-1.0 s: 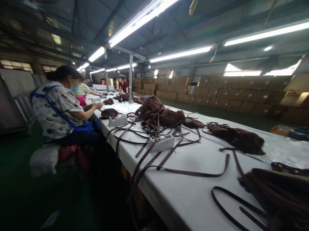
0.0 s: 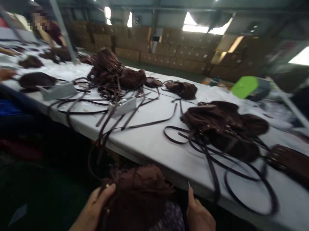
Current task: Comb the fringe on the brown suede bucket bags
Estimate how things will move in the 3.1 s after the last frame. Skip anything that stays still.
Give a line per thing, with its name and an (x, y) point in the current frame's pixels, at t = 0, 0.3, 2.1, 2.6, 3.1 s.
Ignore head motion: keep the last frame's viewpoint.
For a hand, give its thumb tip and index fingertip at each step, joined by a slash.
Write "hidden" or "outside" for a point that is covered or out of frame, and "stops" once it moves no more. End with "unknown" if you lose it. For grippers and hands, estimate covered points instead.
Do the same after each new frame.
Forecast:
brown suede fringed bucket bag: hidden (129, 206) (132, 201) (130, 198) (127, 198)
small pale comb: hidden (157, 198) (135, 190) (197, 197) (179, 187)

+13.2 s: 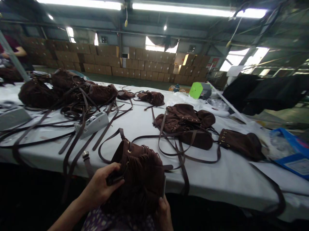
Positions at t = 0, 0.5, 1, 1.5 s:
small pale comb: hidden (162, 187) (160, 168) (132, 173)
brown suede fringed bucket bag: (139, 176) (137, 180) (138, 174) (135, 162)
left hand: (123, 174)/(122, 170) (119, 155)/(127, 161) (133, 136)/(133, 143) (134, 134)/(134, 142)

